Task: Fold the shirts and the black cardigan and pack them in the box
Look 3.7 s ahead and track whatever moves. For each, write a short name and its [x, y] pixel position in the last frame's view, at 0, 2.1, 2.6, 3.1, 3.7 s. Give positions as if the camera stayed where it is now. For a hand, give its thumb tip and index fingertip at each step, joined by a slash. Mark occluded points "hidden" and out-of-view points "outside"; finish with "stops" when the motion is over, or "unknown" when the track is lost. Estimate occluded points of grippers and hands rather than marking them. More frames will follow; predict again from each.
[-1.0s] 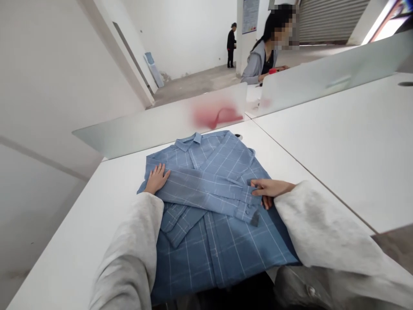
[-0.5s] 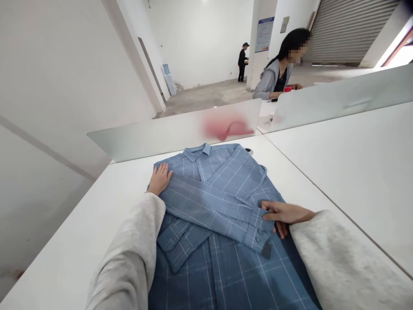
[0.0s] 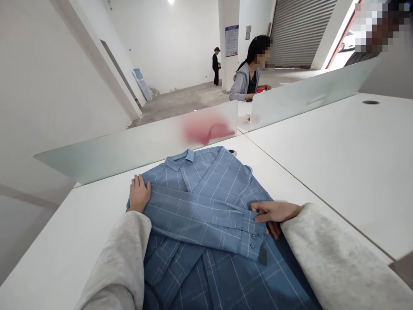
blue checked shirt: [203, 231] [209, 237] [210, 249] [209, 247] [209, 256]
right hand: [253, 221]/[257, 216] [329, 306]/[323, 290] [348, 308]/[335, 289] outside/[357, 306] [331, 292]/[315, 278]

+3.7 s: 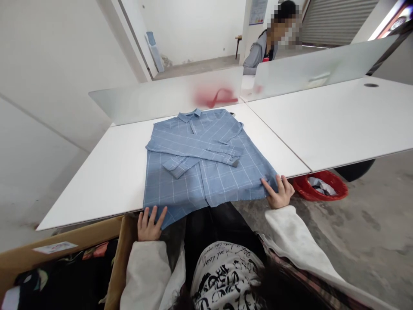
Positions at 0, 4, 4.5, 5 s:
blue checked shirt: [202, 162] [208, 197] [202, 162] [207, 147]
right hand: [270, 188]/[263, 180] [311, 235]/[288, 223] [294, 151]/[274, 148] [237, 114]/[235, 113]

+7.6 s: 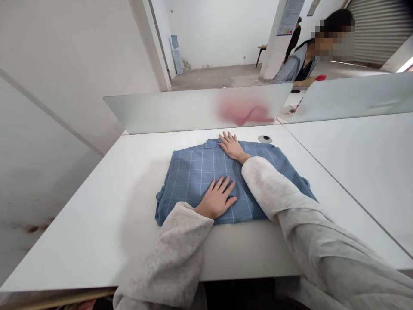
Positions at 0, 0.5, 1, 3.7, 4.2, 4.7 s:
blue checked shirt: [223, 181] [223, 182] [226, 183] [247, 217] [250, 221] [207, 218]
left hand: [235, 199]/[235, 184] [206, 221]/[203, 202] [179, 218]/[171, 204] [382, 292]/[382, 263] [402, 309]/[411, 277] [196, 226]/[196, 199]
right hand: [221, 143]/[220, 135] [272, 210]/[259, 189] [293, 211]/[280, 198] unknown

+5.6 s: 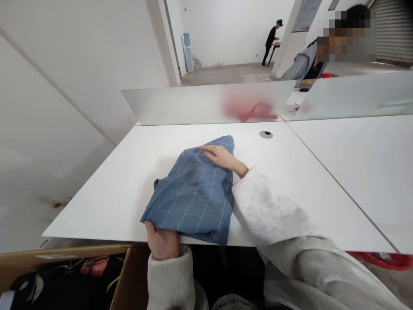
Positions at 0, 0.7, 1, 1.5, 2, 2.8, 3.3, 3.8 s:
blue checked shirt: [194, 194] [197, 192] [196, 191] [200, 194] [208, 198] [209, 201] [208, 204] [215, 204]
left hand: [148, 220]/[156, 202] [203, 235]/[216, 222] [217, 228]/[230, 219] [224, 234]/[235, 226] [244, 245]/[250, 232] [178, 196]/[171, 199] [176, 200]/[167, 199] [188, 244]/[185, 249]
right hand: [204, 153]/[197, 148] [216, 159]/[211, 154] [210, 165]/[205, 158] [220, 156]/[215, 152] [222, 152]/[221, 145] [236, 139]/[237, 130] [217, 154]/[216, 148] [229, 145]/[225, 141]

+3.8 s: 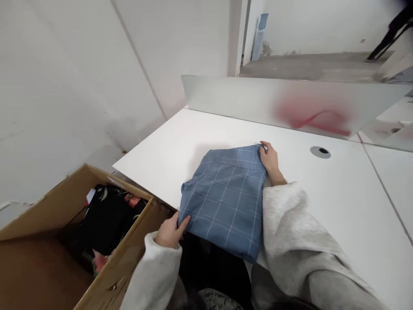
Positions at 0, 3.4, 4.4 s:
blue checked shirt: [225, 198] [101, 241] [111, 230]
left hand: [190, 217]/[187, 220] [92, 276]/[91, 259] unknown
right hand: [262, 148]/[259, 142] [103, 213]/[108, 211] [95, 213]/[95, 211]

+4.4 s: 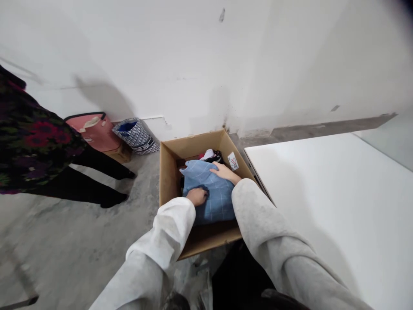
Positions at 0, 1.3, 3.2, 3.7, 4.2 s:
right hand: [210, 170]/[209, 166] [207, 177]/[208, 169] [254, 223]/[247, 217] [249, 209]/[245, 210] [249, 210]/[246, 211]

